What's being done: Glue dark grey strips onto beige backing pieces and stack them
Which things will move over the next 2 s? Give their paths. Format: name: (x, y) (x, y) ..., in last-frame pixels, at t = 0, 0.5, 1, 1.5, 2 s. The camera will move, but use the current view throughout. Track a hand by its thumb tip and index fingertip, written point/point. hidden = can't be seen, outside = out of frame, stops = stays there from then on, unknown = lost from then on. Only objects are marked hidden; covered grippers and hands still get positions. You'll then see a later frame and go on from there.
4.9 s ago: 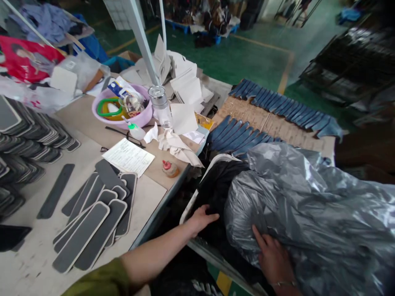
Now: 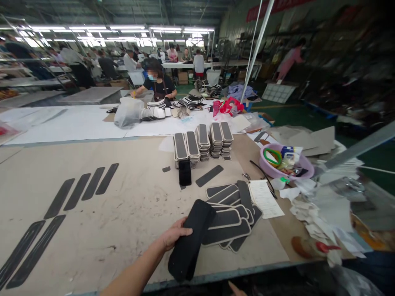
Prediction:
stack of beige backing pieces with black undersides: (192, 239) (174, 229) (175, 221) (178, 218) (174, 225)
left hand: (192, 233)/(197, 221) (170, 221)/(169, 210) (173, 247)/(168, 218) (172, 242)/(169, 213) (174, 230)/(170, 222)

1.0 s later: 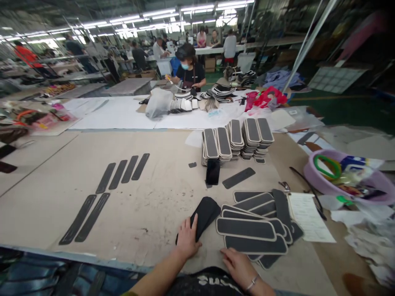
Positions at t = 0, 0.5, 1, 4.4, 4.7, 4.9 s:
stack of beige backing pieces with black undersides: (201, 219) (203, 217) (199, 223) (197, 203) stops
dark grey strip: (93, 217) (93, 217) (93, 217) (92, 216) (102, 220) (121, 225)
left hand: (199, 246)/(195, 216) (199, 241)/(196, 211) (201, 230)/(196, 219) (79, 239)/(79, 240) (82, 241)/(85, 239) (90, 245)/(92, 247)
right hand: (227, 261)/(220, 254) (241, 255)/(232, 248) (237, 249)/(229, 243) (209, 253)/(214, 261) unknown

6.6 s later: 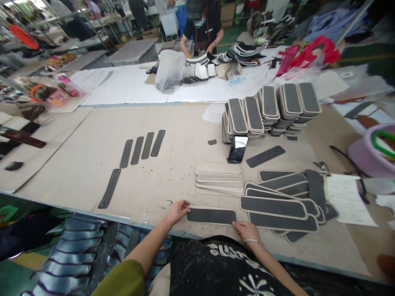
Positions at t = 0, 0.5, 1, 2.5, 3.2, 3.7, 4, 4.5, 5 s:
left hand: (188, 210)/(189, 206) (187, 208)/(187, 207) (187, 207)/(188, 206) (183, 212)/(183, 211) stops
right hand: (233, 222)/(235, 231) (233, 222)/(235, 232) (233, 222)/(234, 231) (232, 222)/(234, 230) (232, 222)/(233, 229) (232, 221)/(233, 229) (233, 221)/(233, 228) (233, 221)/(236, 230) (214, 215)/(211, 210)

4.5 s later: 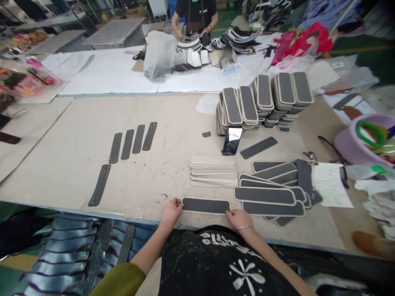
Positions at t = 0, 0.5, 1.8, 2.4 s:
left hand: (181, 205)/(180, 206) (181, 205)/(180, 206) (181, 204)/(180, 206) (203, 214)/(204, 201)
right hand: (228, 211)/(230, 219) (209, 206)/(206, 202) (203, 221)/(200, 202) (218, 218)/(216, 202)

